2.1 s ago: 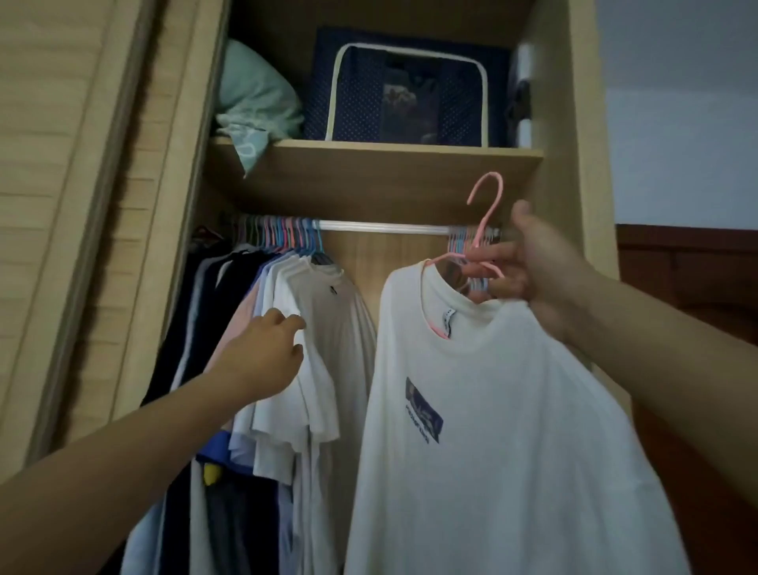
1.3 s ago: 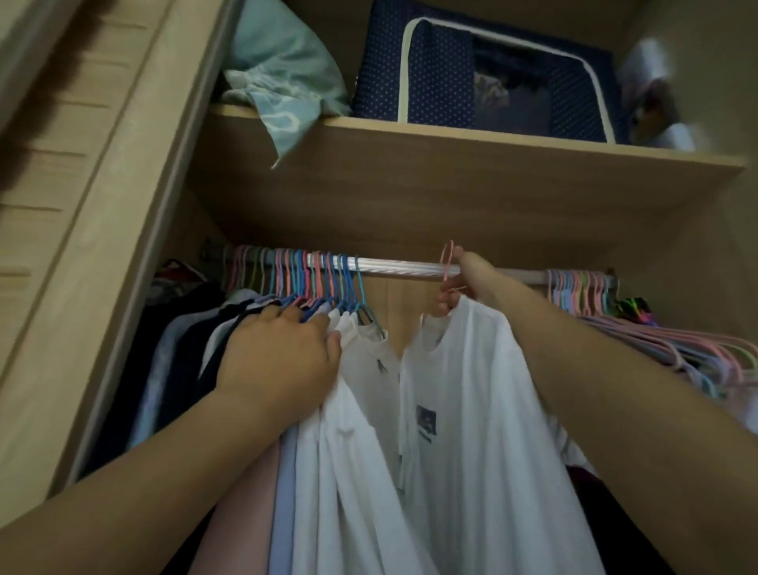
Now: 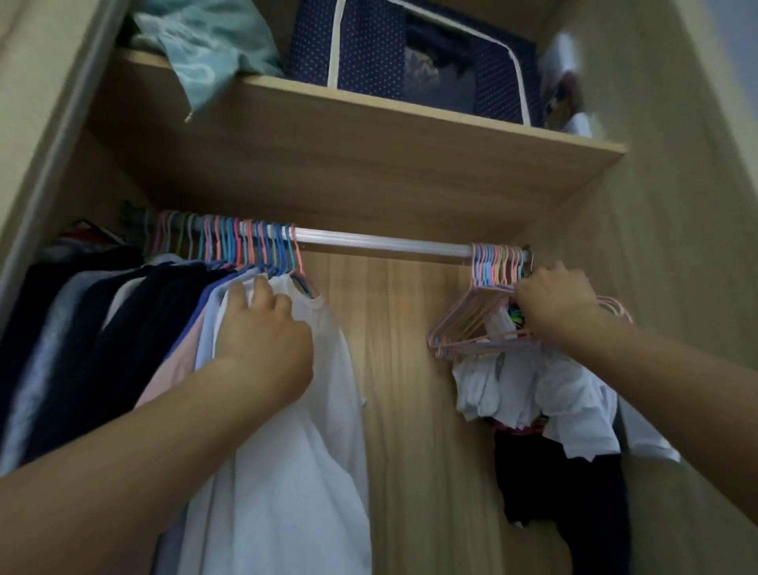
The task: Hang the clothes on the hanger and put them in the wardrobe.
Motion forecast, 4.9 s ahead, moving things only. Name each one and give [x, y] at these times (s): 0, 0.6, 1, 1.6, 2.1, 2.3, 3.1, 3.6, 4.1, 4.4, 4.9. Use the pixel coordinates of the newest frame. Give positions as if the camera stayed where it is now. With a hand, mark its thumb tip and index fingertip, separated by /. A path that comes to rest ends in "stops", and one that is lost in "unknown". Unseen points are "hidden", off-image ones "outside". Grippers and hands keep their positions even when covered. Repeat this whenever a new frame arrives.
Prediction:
pink hanger: [476, 290] [458, 277] outside hidden hidden hidden hidden hidden hidden hidden hidden
left hand: [295, 341]/[291, 324] [315, 380]/[314, 360] outside unknown
right hand: [531, 298]/[528, 291] [510, 291]/[504, 276] outside unknown

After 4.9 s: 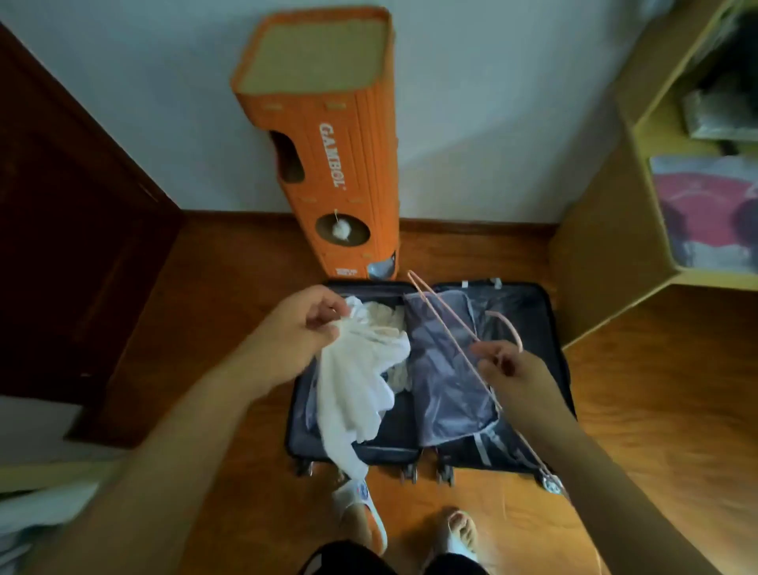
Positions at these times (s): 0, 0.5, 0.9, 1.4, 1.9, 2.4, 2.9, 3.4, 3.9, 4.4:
pink hanger: [488, 373] [449, 331] [550, 437] [715, 441] outside outside outside [697, 496] outside outside
white TITANIC T-shirt: [358, 379] [434, 528] [440, 528] outside [599, 564] [475, 560] [405, 484] outside outside outside
left hand: [333, 334]/[349, 322] [355, 317]/[429, 328] [397, 355]/[395, 336] [428, 382]/[415, 340] [453, 394]/[455, 386] [380, 416]/[436, 319] [354, 394]/[393, 318] [558, 422]/[657, 366] [334, 89]/[288, 275] unknown
right hand: [481, 366]/[465, 358] [426, 382]/[431, 347] [469, 365]/[450, 363] [634, 354]/[589, 359] outside [756, 455]/[710, 452] outside [694, 393]/[723, 475] outside unknown

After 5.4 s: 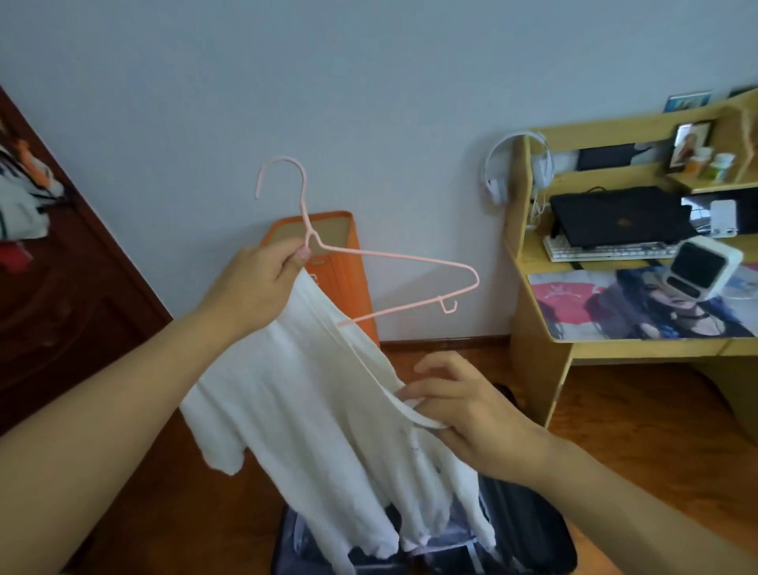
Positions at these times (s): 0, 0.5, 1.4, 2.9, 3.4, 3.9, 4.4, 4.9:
pink hanger: [326, 279] [315, 334] [360, 270] [245, 266] [143, 281] [55, 306] [24, 299] outside
white TITANIC T-shirt: [332, 427] [357, 409] [374, 406] [289, 375] [166, 427] [42, 474] [52, 470] outside
left hand: [307, 248]/[306, 260] [292, 306]/[298, 306] [283, 271]/[277, 273] [125, 280]/[132, 269] outside outside outside outside
right hand: [418, 414]/[409, 413] [488, 334]/[480, 338] [427, 242]/[418, 251] [410, 216]/[399, 223] [148, 239]/[160, 241] [43, 269]/[48, 253] outside/[15, 246] outside

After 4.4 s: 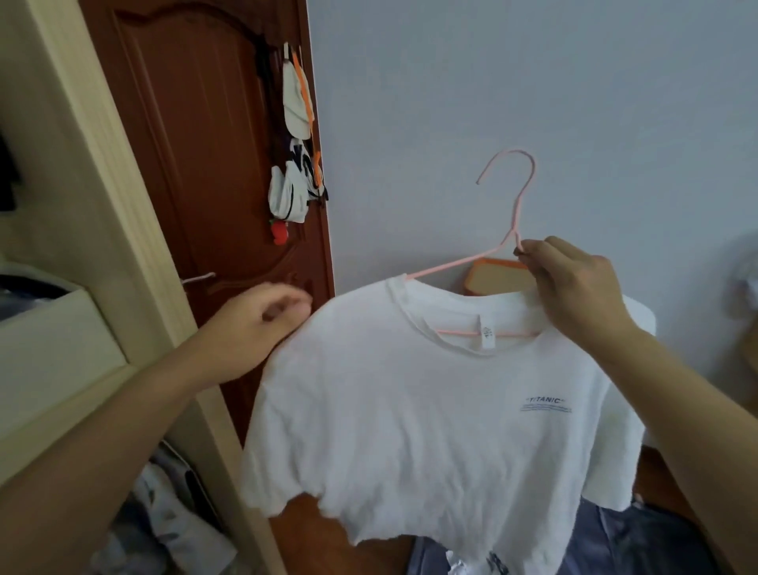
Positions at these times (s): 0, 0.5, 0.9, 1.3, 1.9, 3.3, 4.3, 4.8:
pink hanger: [503, 285] [439, 299] [343, 294] [28, 178] hidden outside hidden hidden
white TITANIC T-shirt: [450, 427] [433, 453] [356, 490] [142, 429] outside outside outside outside
left hand: [306, 308]/[316, 313] [381, 294]/[372, 303] [240, 291]/[242, 293] outside unknown
right hand: [532, 252]/[524, 245] [498, 281]/[491, 291] [446, 245]/[443, 281] outside unknown

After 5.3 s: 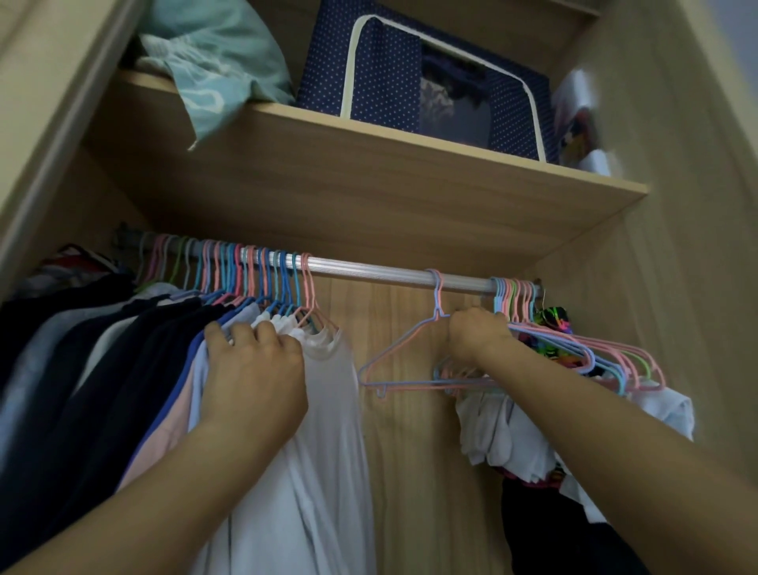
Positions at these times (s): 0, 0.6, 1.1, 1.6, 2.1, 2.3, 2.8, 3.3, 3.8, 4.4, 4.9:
light blue hanger: [444, 344] [434, 307] [579, 569] hidden hidden hidden hidden hidden hidden hidden hidden
pink hanger: [449, 344] [439, 308] [583, 559] hidden hidden hidden hidden hidden hidden hidden hidden
left hand: [276, 368]/[271, 353] [261, 392]/[255, 373] outside/[480, 546] unknown
right hand: [455, 338]/[455, 328] [451, 295]/[444, 290] [654, 572]/[606, 532] unknown

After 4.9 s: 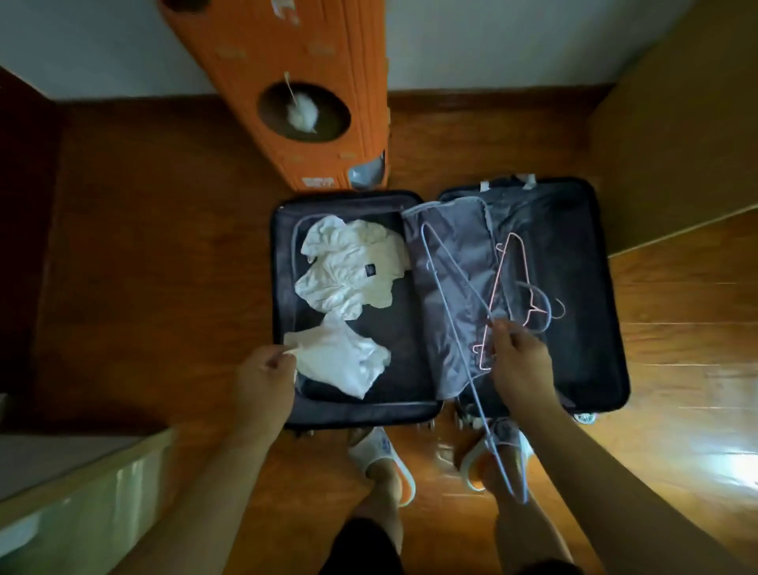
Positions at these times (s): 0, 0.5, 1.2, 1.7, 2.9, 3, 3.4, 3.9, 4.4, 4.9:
light blue hanger: [476, 344] outside hidden hidden hidden hidden hidden hidden hidden hidden
right hand: [498, 319]/[480, 331] outside unknown

